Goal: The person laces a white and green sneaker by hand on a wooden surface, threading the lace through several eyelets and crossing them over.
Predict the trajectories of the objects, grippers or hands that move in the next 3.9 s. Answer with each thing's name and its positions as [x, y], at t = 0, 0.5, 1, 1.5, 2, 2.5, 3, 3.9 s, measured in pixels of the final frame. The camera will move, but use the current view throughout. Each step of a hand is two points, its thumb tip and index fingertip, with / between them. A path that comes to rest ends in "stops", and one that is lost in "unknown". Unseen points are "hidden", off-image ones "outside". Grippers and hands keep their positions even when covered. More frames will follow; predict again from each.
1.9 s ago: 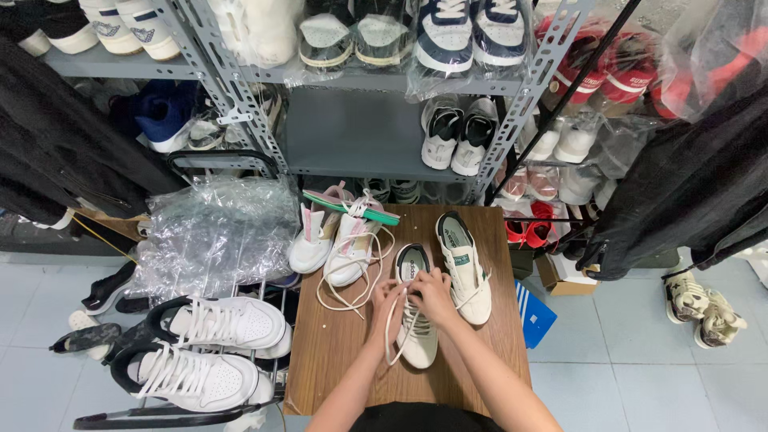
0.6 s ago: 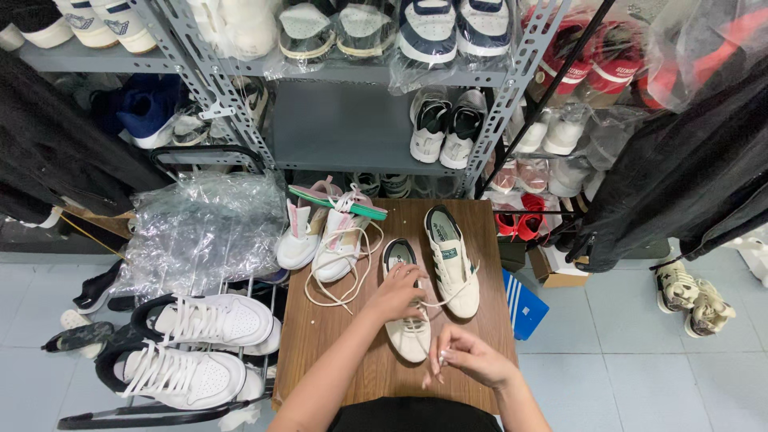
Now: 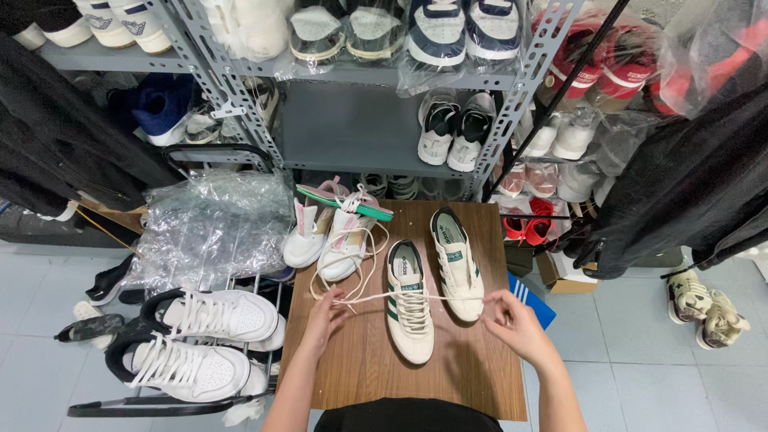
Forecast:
left hand: [332, 294]/[339, 294] [424, 362]/[390, 298] [422, 317]/[409, 278] [414, 300]/[420, 311] [423, 286]/[416, 284] [417, 288]/[417, 286] [420, 294]/[421, 287] [344, 252]/[340, 251]
right hand: [485, 319]/[488, 306] [480, 279]/[481, 273] [465, 280]/[461, 271] [454, 289]/[452, 282] [437, 288]/[435, 285] [432, 286]/[434, 279] [428, 286]/[430, 279] [429, 304]/[428, 287]

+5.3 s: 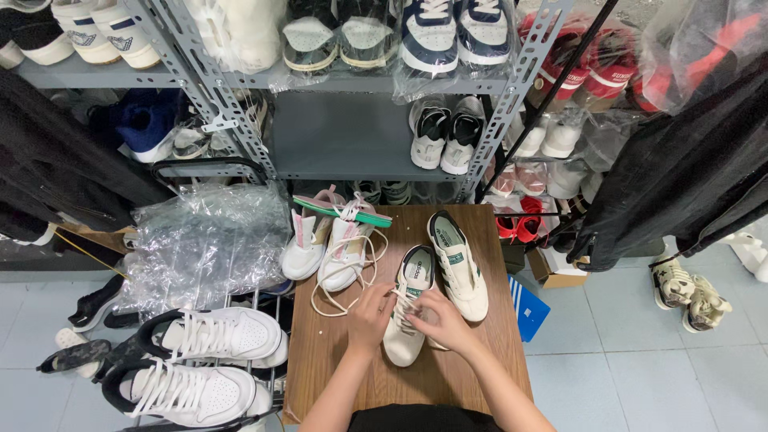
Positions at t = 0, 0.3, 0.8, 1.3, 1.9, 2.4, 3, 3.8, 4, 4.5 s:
white shoelace: [403, 308] [401, 305] [399, 304] [401, 303] [403, 300] [410, 300] [413, 310] [411, 318] [411, 318] [412, 331]
left hand: [393, 297]/[391, 286] [385, 298]/[391, 278] [393, 287]/[394, 284] [397, 283]/[396, 275] [401, 283]/[403, 276] [392, 306]/[397, 281] [402, 281]/[397, 282] [410, 288]/[408, 287] [414, 290]/[411, 287] [417, 311]/[408, 290]
right hand: [411, 319]/[413, 306] [408, 334]/[409, 323] [409, 316]/[409, 306] [408, 292]/[407, 283] [407, 287]/[409, 284] [453, 244]/[453, 246] [410, 276]/[410, 260] [425, 302]/[428, 296] [423, 304]/[426, 296] [417, 309]/[417, 288]

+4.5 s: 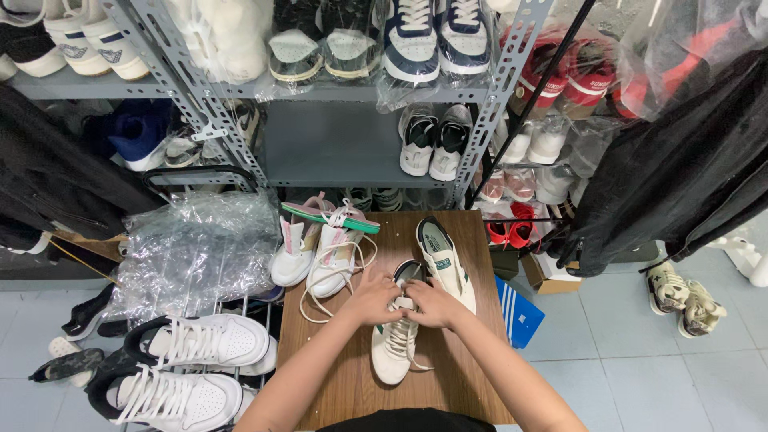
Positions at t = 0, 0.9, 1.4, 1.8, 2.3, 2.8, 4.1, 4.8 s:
white shoelace: [400, 335] [402, 335] [400, 329] [408, 326] [407, 319] [402, 328] stops
left hand: [404, 315]/[396, 294] [407, 320]/[406, 301] [412, 304]/[409, 297] [411, 300]/[407, 299] [409, 301]/[408, 299] [404, 308]/[405, 303] [403, 300]/[405, 298] [391, 287]/[395, 281]
right hand: [405, 313]/[405, 292] [410, 316]/[428, 318] [405, 339]/[418, 342] [432, 330]/[435, 333] [423, 273]/[418, 274] [401, 286]/[400, 281] [409, 300]/[403, 293] [412, 304]/[415, 302]

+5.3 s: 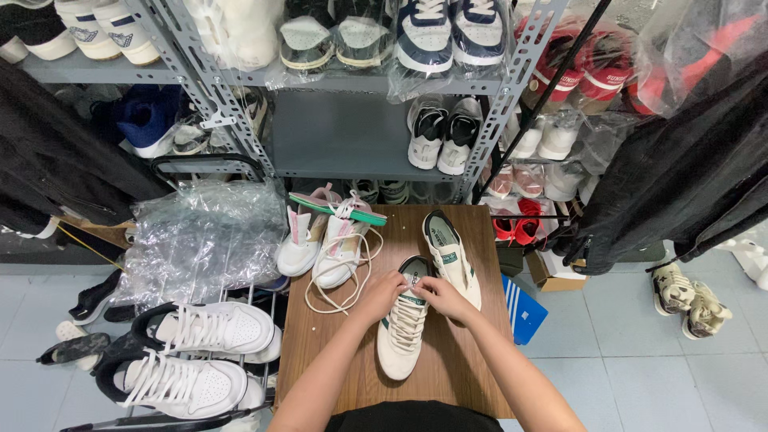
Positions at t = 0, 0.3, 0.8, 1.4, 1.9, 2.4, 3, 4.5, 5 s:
white and green sneaker: [403, 318] [403, 320] [406, 298] [400, 288] [413, 280] [467, 258] [460, 265] stops
white and green sneaker: [451, 264] [451, 264] [451, 264] [449, 264] [469, 265] [511, 275] [406, 289] [399, 303] [399, 303]
white shoelace: [406, 323] [406, 323] [408, 294] [401, 285] [415, 279] [472, 261] [466, 267] stops
white shoelace: [341, 272] [341, 272] [341, 272] [341, 272] [341, 272] [341, 272] [341, 272] [380, 343] [383, 313]
left hand: [405, 289]/[403, 285] [385, 293]/[386, 285] [390, 316]/[386, 299] [390, 321]/[383, 308] [405, 319]/[388, 299] [462, 298]/[443, 282] [365, 335]/[355, 316] [362, 344]/[365, 345] [245, 298]/[253, 307]
right hand: [416, 289]/[420, 295] [428, 312]/[437, 294] [409, 335]/[422, 301] [465, 305]/[461, 310] [485, 300]/[476, 294] [518, 328]/[508, 316] [415, 331]/[406, 327] [420, 337]/[413, 330] [727, 334]/[708, 328]

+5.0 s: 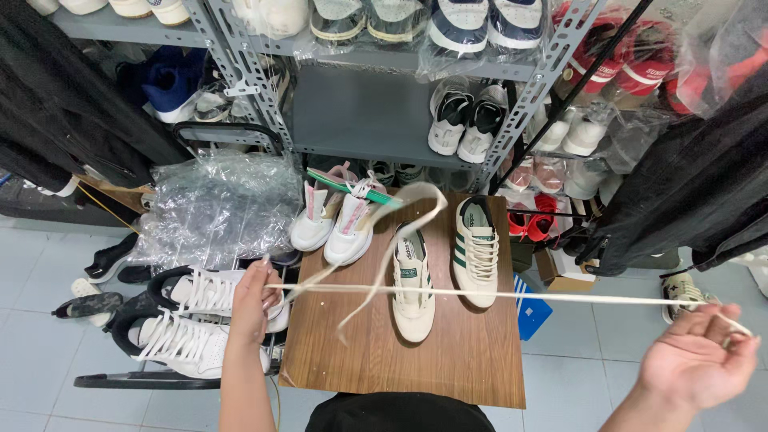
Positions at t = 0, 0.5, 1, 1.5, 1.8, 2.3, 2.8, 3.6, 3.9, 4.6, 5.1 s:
white shoelace: [402, 289] [405, 291] [404, 303] [394, 304] [390, 311] [373, 305] [357, 313] [338, 314] stops
left hand: [264, 265]/[272, 275] [232, 273]/[223, 253] [240, 263]/[242, 253] [309, 232]/[323, 247] [314, 235]/[305, 218] [402, 302]/[402, 305] [373, 326]/[359, 331] [418, 304]/[416, 278] [419, 293]/[420, 278] [416, 310]/[420, 302] [417, 310]/[421, 303]
right hand: [749, 341]/[730, 334] outside unknown

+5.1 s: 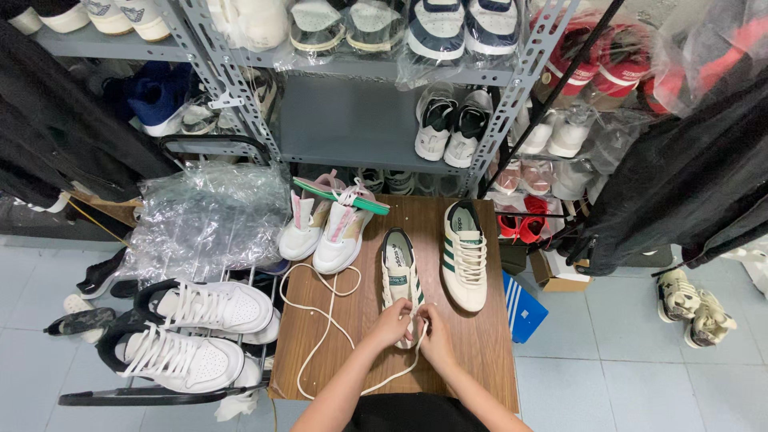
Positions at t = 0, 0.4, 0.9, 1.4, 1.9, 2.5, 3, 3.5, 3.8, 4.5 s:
left hand: [408, 317]/[413, 310] [408, 318]/[412, 310] [408, 318]/[412, 309] [407, 316]/[413, 311] [409, 312]/[403, 298] [396, 304]/[392, 299] [400, 298]/[397, 296] [396, 304]/[390, 300] [387, 324]/[387, 307] [394, 343]/[390, 318]
right hand: [420, 319]/[420, 312] [416, 323]/[414, 317] [418, 319]/[417, 295] [418, 318]/[413, 301] [419, 311]/[410, 302] [421, 319]/[411, 310] [416, 321]/[408, 308] [407, 315]/[410, 312] [396, 320]/[400, 326] [399, 280]/[401, 282]

